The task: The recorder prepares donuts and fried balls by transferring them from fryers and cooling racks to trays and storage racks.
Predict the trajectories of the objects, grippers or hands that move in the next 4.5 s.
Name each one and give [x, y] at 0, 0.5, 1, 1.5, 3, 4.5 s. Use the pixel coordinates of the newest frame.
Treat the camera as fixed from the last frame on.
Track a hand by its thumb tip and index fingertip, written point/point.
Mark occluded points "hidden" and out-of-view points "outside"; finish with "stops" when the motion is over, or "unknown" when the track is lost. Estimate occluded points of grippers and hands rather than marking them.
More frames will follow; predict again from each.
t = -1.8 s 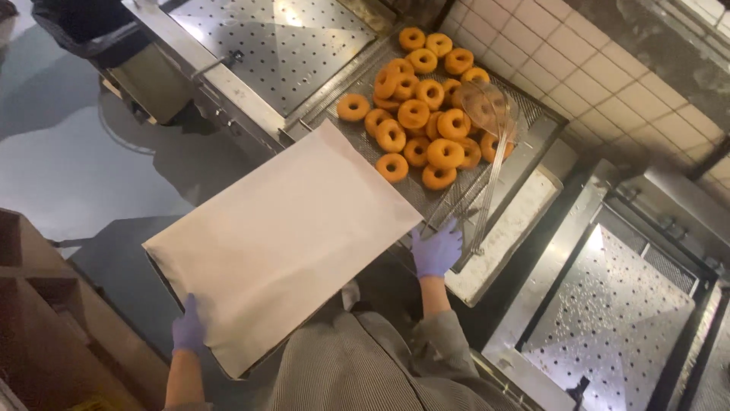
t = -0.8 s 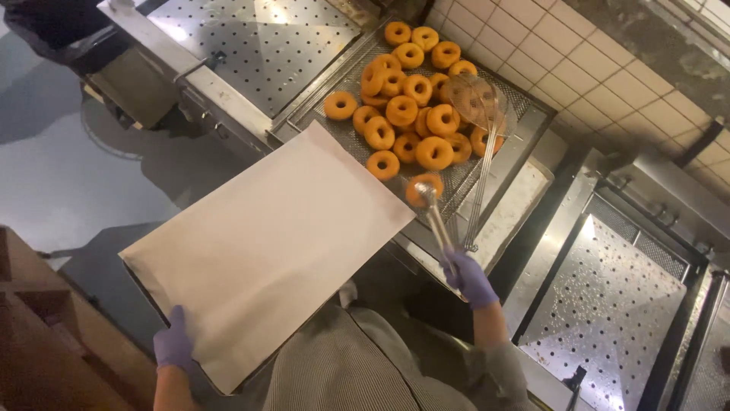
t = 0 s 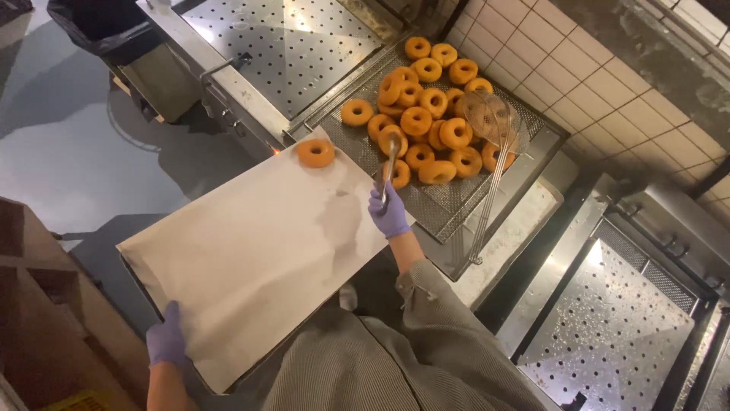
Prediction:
metal tongs: [388, 177] [363, 220] [440, 227] [402, 244] [438, 237] [385, 160]
ring donut: [392, 140] [342, 186] [344, 169] stops
ring donut: [398, 174] [398, 174] [398, 174] [372, 210] [358, 188] [358, 188]
ring donut: [380, 127] [380, 127] [380, 127] [380, 127] [380, 127] [366, 122]
left hand: [173, 305]/[175, 321] [181, 301]/[178, 320] [179, 302]/[178, 318] [185, 303]/[188, 317] [185, 301]/[187, 320] [162, 291]/[155, 315]
right hand: [384, 184]/[374, 187] [374, 238]/[366, 240] [449, 241]/[440, 247] [424, 258]/[422, 270] [455, 255]/[453, 251] [388, 170]/[385, 178]

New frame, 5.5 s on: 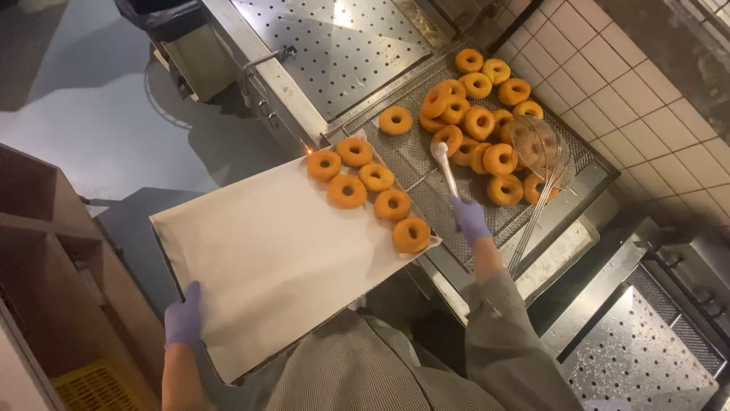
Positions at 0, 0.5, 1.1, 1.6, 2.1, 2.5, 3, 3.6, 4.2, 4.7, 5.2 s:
metal tongs: [449, 180] [405, 249] [387, 274] [410, 158] [404, 229] [332, 232] [458, 201] [499, 212] [456, 275] [408, 299] [520, 229]
ring donut: [447, 140] [383, 207] [362, 220] stops
ring donut: [395, 120] [395, 120] [395, 120] [397, 127] [362, 185] [294, 184] stops
ring donut: [500, 159] [500, 159] [500, 159] [500, 159] [500, 159] [500, 159] [500, 159] [494, 164] [387, 249] stops
ring donut: [504, 190] [504, 190] [504, 190] [504, 190] [504, 190] [504, 190] [504, 190] [504, 190] [504, 190] [504, 190] [522, 194]
left hand: [196, 283]/[193, 300] [198, 286]/[194, 306] [198, 288]/[199, 305] [193, 289]/[186, 309] [199, 289]/[192, 311] [204, 291]/[202, 310] [204, 289]/[198, 313] [202, 289]/[193, 315] [200, 301]/[195, 326] [211, 296]/[210, 321] [211, 291]/[209, 312]
right hand: [452, 195]/[450, 204] [436, 276]/[428, 283] [417, 296]/[417, 289] [417, 170]/[417, 180] [431, 255]/[432, 266] [346, 253]/[344, 260] [448, 229]/[441, 226] [505, 235]/[495, 243] [473, 305]/[473, 301] [432, 326]/[437, 311] [517, 241]/[511, 248]

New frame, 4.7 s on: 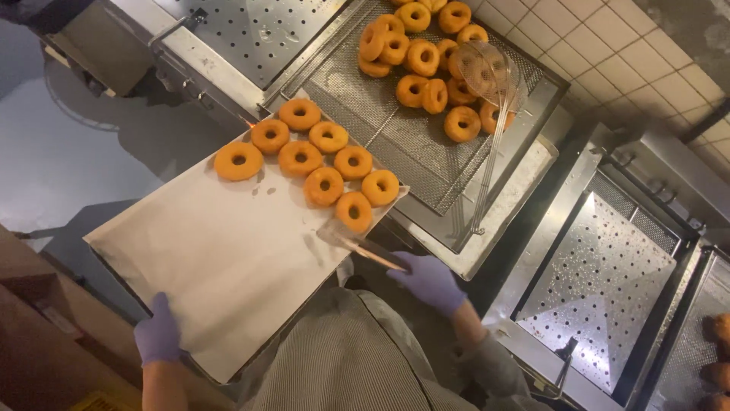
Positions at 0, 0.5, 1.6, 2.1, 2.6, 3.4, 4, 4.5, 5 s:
metal tongs: [367, 252] [468, 162] [368, 173] [429, 134] [333, 222] [378, 69] [372, 152] [381, 240] [418, 145]
ring donut: [462, 123] [464, 125] [246, 185] stops
ring donut: [435, 96] [435, 96] [435, 96] [402, 93] [269, 216] stops
ring donut: [373, 41] [373, 41] [373, 41] [373, 41] [373, 41] [337, 42] [314, 143] [316, 244] [303, 245]
left hand: [161, 295]/[169, 320] [159, 289]/[166, 312] [151, 290]/[153, 311] [147, 292]/[149, 316] [155, 288]/[160, 309] [147, 299]/[152, 320] [142, 302]/[145, 322] [158, 297]/[163, 319] [161, 305]/[167, 326]
right hand: [394, 272]/[398, 257] [466, 173]/[462, 182] [387, 192]/[384, 201] [435, 154]/[427, 162] [374, 236]/[375, 244] [382, 100]/[397, 91] [409, 167]/[413, 175] [413, 261]/[411, 254] [426, 163]/[421, 173]

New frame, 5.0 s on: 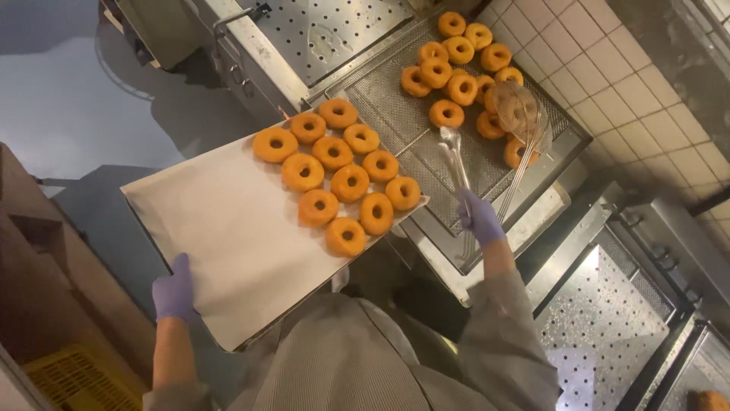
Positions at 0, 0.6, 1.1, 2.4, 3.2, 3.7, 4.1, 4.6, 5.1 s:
paper-lined baking tray: [271, 221] [270, 215] [261, 201] [286, 224] [264, 217] [270, 232] [265, 212] [250, 207] [248, 223]
metal tongs: [457, 171] [396, 166] [234, 199] [406, 161] [313, 199] [409, 111] [352, 197] [343, 218] [446, 139]
ring donut: [446, 114] [351, 121] [201, 155] stops
ring donut: [435, 72] [435, 72] [435, 72] [363, 108] [237, 189] stops
ring donut: [415, 81] [415, 81] [415, 81] [415, 81] [415, 81] [403, 84] [322, 172] [251, 225] [251, 225]
ring donut: [462, 89] [462, 89] [462, 89] [462, 89] [462, 89] [462, 89] [462, 89] [462, 89] [448, 97]
left hand: [184, 256]/[181, 279] [176, 240]/[169, 264] [174, 227]/[175, 241] [186, 259]/[184, 280] [172, 249]/[169, 270] [173, 263]/[175, 281] [172, 253]/[174, 271] [159, 245]/[157, 266] [153, 258]/[150, 274]
right hand: [462, 189]/[454, 198] [414, 200]/[409, 203] [253, 220]/[259, 228] [432, 178]/[428, 191] [355, 227]/[356, 232] [412, 121]/[408, 130] [391, 211]/[391, 221] [386, 236]/[378, 242] [449, 153]/[439, 160]

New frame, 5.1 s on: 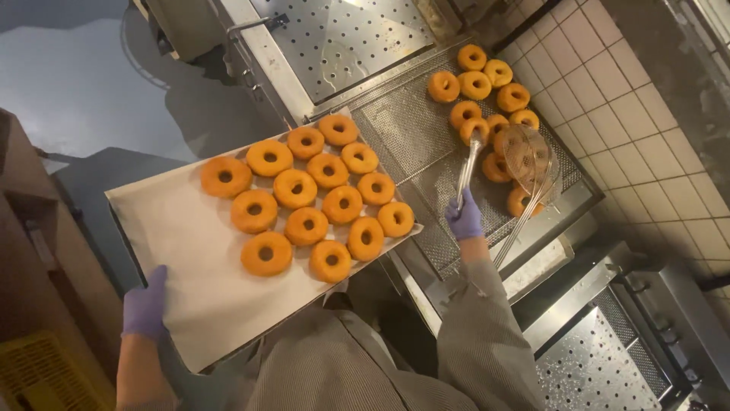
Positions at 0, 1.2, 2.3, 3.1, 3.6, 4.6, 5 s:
paper-lined baking tray: [260, 237] [255, 222] [255, 238] [250, 218] [256, 219] [269, 219] [249, 210]
metal tongs: [468, 171] [319, 316] [466, 239] [174, 213] [233, 178] [320, 206] [204, 264]
ring donut: [474, 131] [280, 268] stops
ring donut: [525, 202] [525, 202] [485, 210] [77, 193] [105, 186] stops
ring donut: [465, 114] [465, 114] [465, 114] [465, 114] [465, 114] [259, 175] [145, 220]
left hand: [163, 268]/[157, 283] [158, 262]/[158, 276] [166, 276]/[165, 291] [148, 246]/[153, 260] [156, 252]/[154, 270] [159, 250]/[163, 262] [139, 244]/[148, 259]
right hand: [469, 185]/[458, 190] [353, 340]/[357, 320] [455, 256]/[442, 253] [206, 232]/[207, 246] [280, 215]/[278, 210] [364, 236]/[364, 248] [247, 274]/[259, 283]

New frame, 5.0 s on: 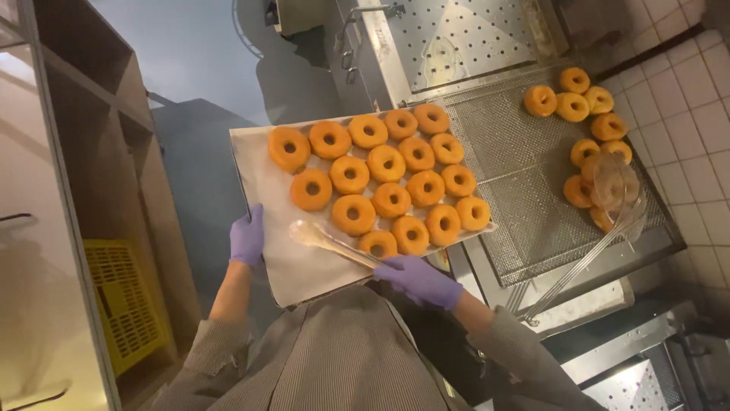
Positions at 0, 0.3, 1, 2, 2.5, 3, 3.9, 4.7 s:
paper-lined baking tray: [356, 201] [350, 205] [340, 227] [327, 199] [322, 210] [336, 197] [328, 183] [312, 204]
metal tongs: [336, 245] [408, 176] [540, 148] [333, 269] [559, 233] [526, 240] [370, 261] [540, 232]
ring donut: [540, 100] [540, 100] [543, 115] [288, 234] stops
ring donut: [578, 191] [578, 191] [578, 191] [578, 191] [568, 195] [519, 203] [309, 260] [309, 260]
left hand: [260, 208]/[258, 223] [258, 212]/[254, 228] [237, 235]/[241, 251] [227, 215]/[234, 218] [222, 225]/[232, 239] [238, 225]/[236, 225] [218, 190]/[228, 210] [220, 234]/[224, 239]
right hand: [377, 266]/[379, 276] [445, 225]/[432, 224] [537, 161]/[526, 169] [374, 299]/[375, 307] [555, 245]/[541, 249] [528, 267]/[518, 277] [398, 303]/[401, 293] [524, 249]/[512, 255]

